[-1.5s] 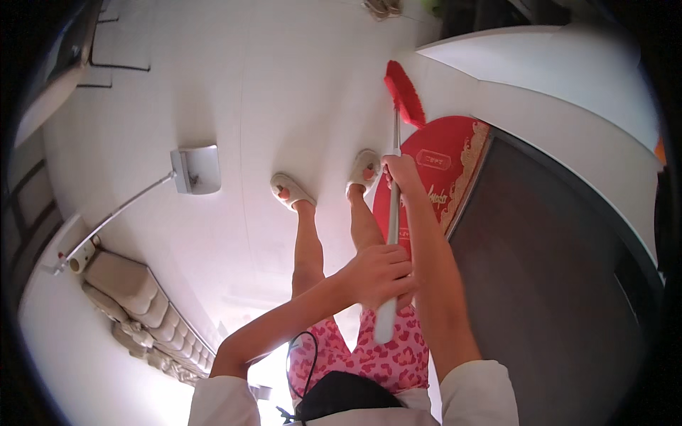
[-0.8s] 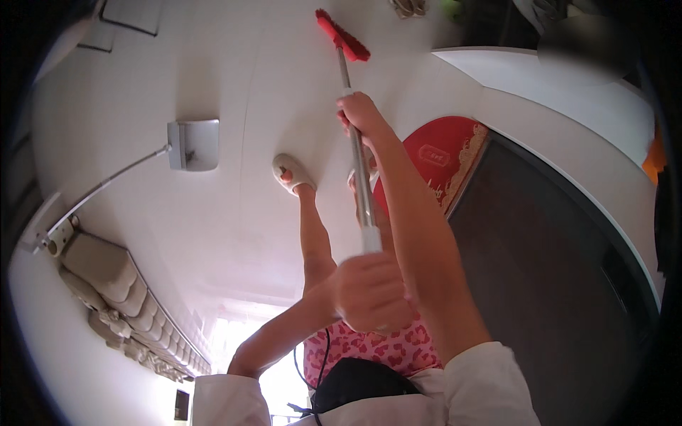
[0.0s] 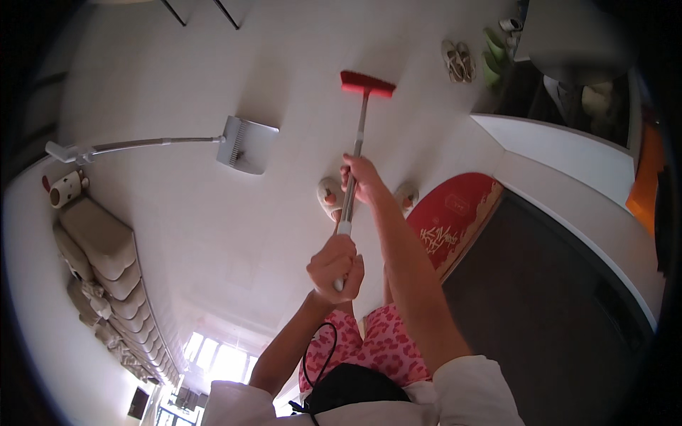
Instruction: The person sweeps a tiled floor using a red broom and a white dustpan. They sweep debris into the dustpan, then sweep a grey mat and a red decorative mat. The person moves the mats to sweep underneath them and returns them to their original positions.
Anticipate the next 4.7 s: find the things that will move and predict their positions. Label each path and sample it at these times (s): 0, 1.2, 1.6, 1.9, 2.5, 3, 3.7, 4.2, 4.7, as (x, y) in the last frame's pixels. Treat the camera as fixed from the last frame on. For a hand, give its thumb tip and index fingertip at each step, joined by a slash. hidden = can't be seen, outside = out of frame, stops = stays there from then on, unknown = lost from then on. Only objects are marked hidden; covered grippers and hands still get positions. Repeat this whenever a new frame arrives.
red broom: (360, 130) (308, 130) (351, 148) (253, 136) (224, 159) (371, 175) (359, 191) (356, 186) (341, 195)
white long-handled dustpan: (246, 145) (237, 148) (242, 150) (241, 183) (236, 203) (239, 188) (283, 166) stops
left hand: (359, 257)/(351, 273) (146, 134)/(145, 135) (138, 208)/(147, 209) (156, 281)/(163, 280) (174, 302)/(185, 298) (171, 289)/(182, 285) (204, 213)/(214, 220) (198, 212)/(208, 216) (204, 212)/(212, 218)
right hand: (343, 158)/(345, 161) (339, 155)/(342, 149) (397, 189)/(401, 181) (287, 169)/(289, 161) (248, 167)/(253, 164) (411, 208)/(415, 216) (377, 220)/(376, 237) (384, 231)/(391, 235) (381, 239)/(390, 230)

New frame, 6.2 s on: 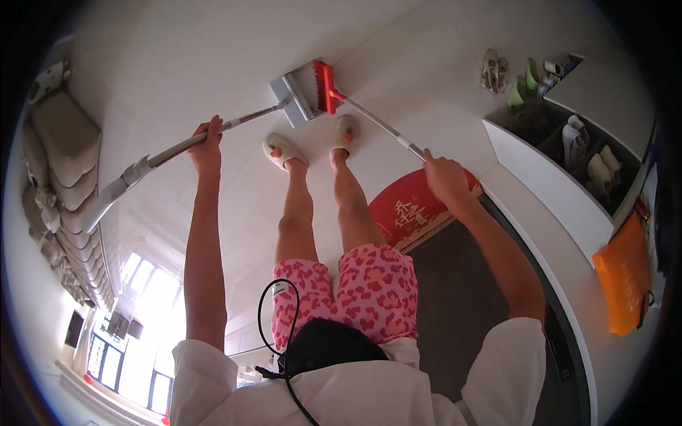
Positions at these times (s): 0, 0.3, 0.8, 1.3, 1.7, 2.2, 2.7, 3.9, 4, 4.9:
red broom: (388, 127) (388, 123) (366, 128) (370, 148) (355, 138) (369, 152) (355, 136) (370, 150) (367, 146) (376, 137)
left hand: (215, 118)/(219, 121) (210, 120)/(214, 124) (213, 115)/(218, 119) (223, 118)/(227, 126) (229, 118)/(232, 123) (224, 121)/(228, 126) (176, 161)/(183, 161) (184, 174)/(189, 174) stops
right hand: (425, 164)/(428, 154) (427, 169)/(431, 163) (389, 176)/(393, 161) (392, 201)/(396, 184) (375, 194)/(378, 175) (387, 204)/(390, 185) (381, 187)/(383, 170) (398, 201)/(401, 184) (395, 203)/(398, 186) (412, 201)/(411, 179)

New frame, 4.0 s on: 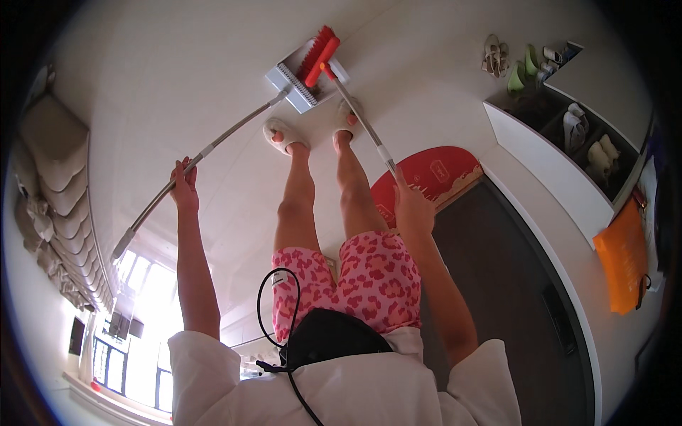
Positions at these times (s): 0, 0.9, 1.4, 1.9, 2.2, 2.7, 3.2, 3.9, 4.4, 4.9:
red broom: (369, 128) (378, 119) (376, 129) (386, 132) (394, 123) (397, 122) (399, 121) (401, 122) (410, 117) (361, 120)
white long-handled dustpan: (305, 77) (306, 79) (304, 79) (303, 79) (304, 78) (302, 79) (302, 82) (298, 82) (276, 79) (290, 69)
left hand: (177, 163)/(182, 163) (181, 165)/(186, 163) (180, 162)/(186, 161) (181, 161)/(187, 160) (183, 159)/(189, 159) (183, 157)/(190, 157) (184, 154)/(191, 153) (183, 154)/(190, 153) (213, 110)/(216, 115) (207, 110)/(209, 114)
right hand: (399, 187)/(401, 170) (416, 185)/(415, 162) (415, 190)/(415, 169) (424, 191)/(424, 170) (425, 181)/(426, 161) (429, 181)/(431, 162) (435, 180)/(435, 161) (438, 188)/(443, 171) (413, 160)/(408, 160) (386, 175)/(373, 183)

